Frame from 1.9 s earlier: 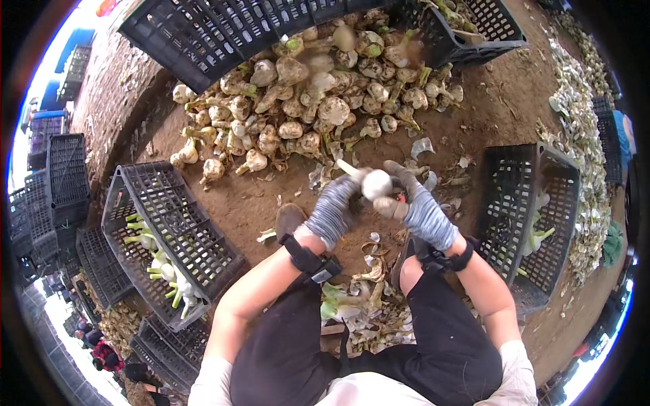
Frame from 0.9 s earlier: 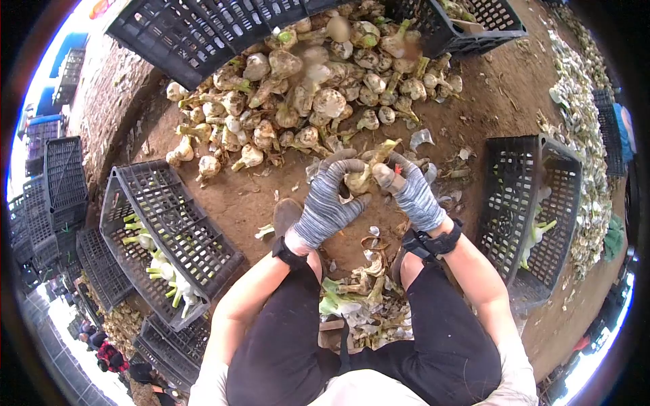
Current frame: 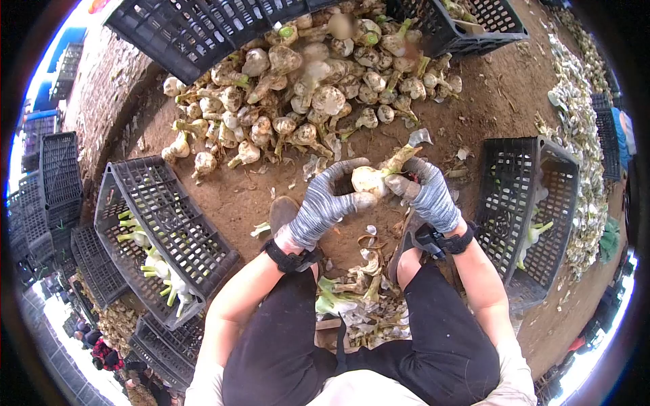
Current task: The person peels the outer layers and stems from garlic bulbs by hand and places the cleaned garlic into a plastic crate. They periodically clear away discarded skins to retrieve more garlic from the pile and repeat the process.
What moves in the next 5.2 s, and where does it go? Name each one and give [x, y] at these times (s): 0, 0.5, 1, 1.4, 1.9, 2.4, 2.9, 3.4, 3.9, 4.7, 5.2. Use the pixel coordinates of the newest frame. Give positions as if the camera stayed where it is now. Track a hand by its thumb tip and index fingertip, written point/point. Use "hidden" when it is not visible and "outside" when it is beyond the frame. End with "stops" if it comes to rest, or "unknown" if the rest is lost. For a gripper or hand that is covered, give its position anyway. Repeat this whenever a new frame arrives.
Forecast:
garlic bulb: [369, 181] [357, 183] [361, 198] [371, 184] [374, 187] [376, 192] [372, 181] [377, 194] [374, 193] [409, 184] hidden
left hand: [373, 200]/[368, 166] [325, 154]/[355, 162] [355, 179]/[374, 194] [373, 196]/[370, 162] [368, 200]/[366, 187] [374, 201]/[373, 177] [365, 195]/[366, 184] [367, 204]/[372, 193] [343, 190]/[345, 178] [372, 185]/[368, 172] [293, 137]/[289, 117]
right hand: [390, 181]/[386, 166] [382, 180]/[379, 164] [385, 186]/[384, 169] [394, 174]/[390, 164] [429, 161]/[419, 155] [387, 182]/[384, 174] [394, 181]/[396, 176] [394, 182]/[389, 180] [392, 219]/[389, 211] [426, 184]/[407, 161] [405, 215]/[387, 197]

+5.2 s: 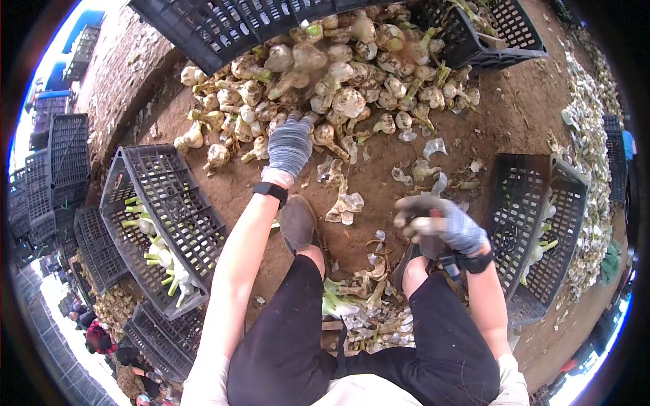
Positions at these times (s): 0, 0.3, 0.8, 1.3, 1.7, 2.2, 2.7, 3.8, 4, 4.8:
garlic bulb: [301, 122] [355, 158] [394, 181] [394, 181] [388, 183] [383, 183] [376, 188] [385, 183] [386, 181] [395, 185]
left hand: [311, 136]/[308, 116] [354, 154]/[341, 137] [392, 199]/[385, 159] [395, 202]/[387, 164] [374, 174]/[385, 164] [361, 154]/[379, 168] [374, 154]/[381, 178] [392, 194]/[391, 167] [390, 193]/[383, 164] [383, 189]/[383, 175]
right hand: [420, 223]/[403, 204] [375, 190]/[381, 167] [417, 172]/[403, 163] [411, 176]/[405, 168] [405, 191]/[399, 177] [395, 189]/[392, 174] [390, 200]/[392, 186] [411, 183]/[412, 168] [401, 188]/[407, 167] [412, 187]/[417, 175]

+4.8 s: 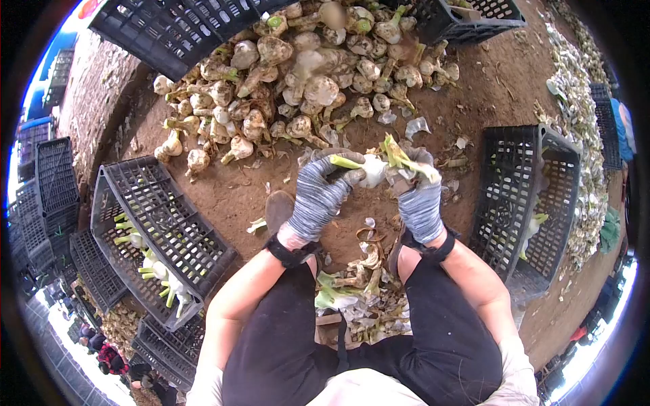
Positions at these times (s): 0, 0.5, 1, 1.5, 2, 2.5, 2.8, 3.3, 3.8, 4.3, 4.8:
garlic bulb: [372, 171] [355, 155] [370, 167] [455, 171] hidden hidden hidden hidden hidden hidden hidden
garlic bulb: [254, 121] [254, 121] [254, 121] [254, 121] [279, 133] [368, 175] [365, 172] [355, 179] [366, 183] [366, 194] [358, 167]
left hand: [362, 176]/[360, 161] [330, 162]/[341, 154] [352, 165]/[350, 157] [340, 157]/[323, 133] [290, 130]/[279, 124] [375, 194]/[361, 157] [377, 194]/[360, 157] [333, 152]/[356, 172] [371, 180]/[362, 164] [356, 191]/[360, 178] [338, 162]/[346, 157]
right hand: [393, 170]/[397, 157] [391, 234]/[381, 202] [386, 175]/[390, 158] [479, 169]/[445, 147] [369, 208]/[362, 181] [385, 163]/[375, 158] [384, 168]/[375, 161] [377, 190]/[380, 173] [383, 188]/[379, 164] [386, 171]/[378, 164] [392, 202]/[391, 162]

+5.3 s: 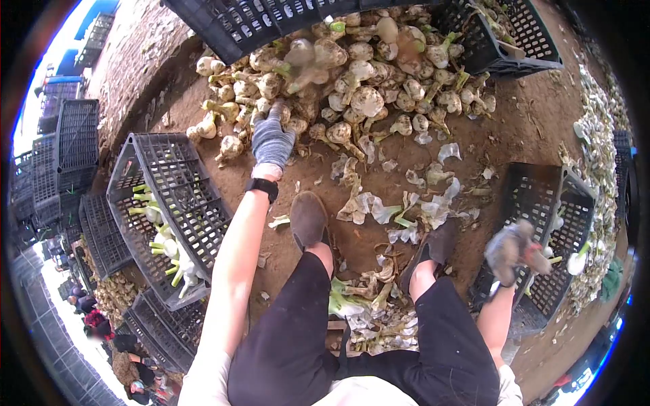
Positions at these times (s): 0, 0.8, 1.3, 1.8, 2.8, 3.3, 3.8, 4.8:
garlic bulb: [278, 115] [398, 183] [403, 189] [406, 193] [399, 182] [404, 183] [409, 194] [402, 180]
left hand: [291, 130]/[275, 103] [403, 211]/[387, 168] [384, 179]/[401, 184] [389, 179]/[403, 186] [387, 180]/[388, 165] [390, 188]/[386, 172] [392, 201]/[395, 190] [374, 184]/[385, 173]
right hand: [543, 264]/[523, 242] [410, 179]/[407, 170] [418, 194]/[417, 181] [417, 192]/[413, 185] [416, 192]/[415, 180] [423, 193]/[423, 181] [427, 193]/[432, 161] [421, 189]/[415, 173]

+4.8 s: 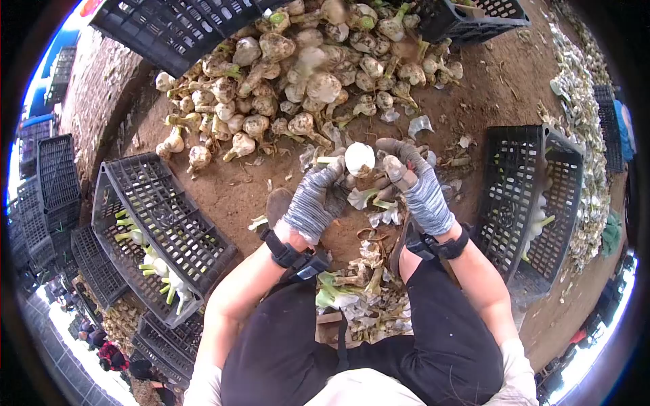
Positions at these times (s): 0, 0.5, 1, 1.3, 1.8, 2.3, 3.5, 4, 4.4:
garlic bulb: [360, 158] [362, 155] [362, 156] [492, 169] hidden hidden hidden hidden hidden
garlic bulb: [301, 124] [301, 124] [301, 124] [301, 124] [305, 132] [362, 166] [354, 177] [360, 175] [363, 179]
left hand: [336, 167]/[347, 154] [340, 159]/[345, 146] [340, 159]/[353, 161] [329, 150]/[313, 129] [310, 146]/[300, 116] [371, 192]/[356, 145] [344, 151]/[361, 168] [376, 187]/[366, 154] [363, 173]/[359, 163]
right hand: [385, 165]/[378, 149] [378, 165]/[377, 150] [395, 165]/[394, 140] [511, 184]/[482, 144] [375, 189]/[364, 185] [382, 159]/[378, 150] [386, 186]/[378, 173] [394, 172]/[391, 160] [393, 171]/[395, 156]

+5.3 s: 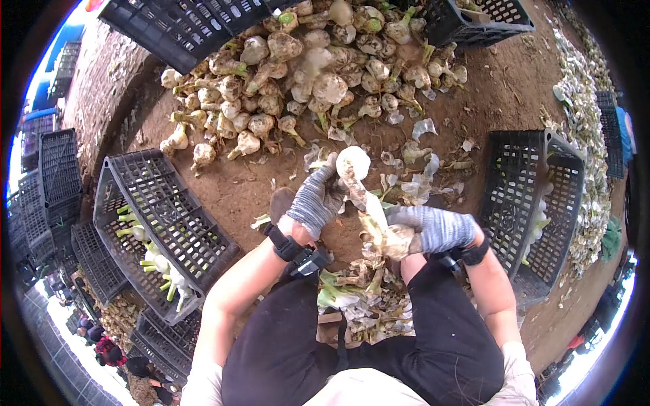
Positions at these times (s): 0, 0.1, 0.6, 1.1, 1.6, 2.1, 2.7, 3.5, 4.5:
garlic bulb: [352, 163] [353, 160] [346, 159] [109, 245] hidden hidden hidden hidden hidden
large garlic bulb: [329, 88] [329, 88] [329, 88] [329, 88] [314, 144] [341, 166] [341, 173] [352, 187] [351, 189]
left hand: [332, 157]/[341, 157] [330, 155]/[336, 157] [326, 155]/[327, 152] [115, 251]/[102, 255] [327, 142]/[316, 133] [363, 192]/[332, 141] [318, 151]/[340, 151] [348, 162]/[350, 160] [343, 175]/[347, 161]
right hand: [396, 249]/[377, 230] [391, 222]/[380, 196] [473, 170]/[453, 161] [339, 105]/[340, 74] [328, 158]/[331, 135] [357, 155]/[356, 153] [370, 178]/[371, 158] [372, 183]/[369, 170] [376, 169]/[375, 161]

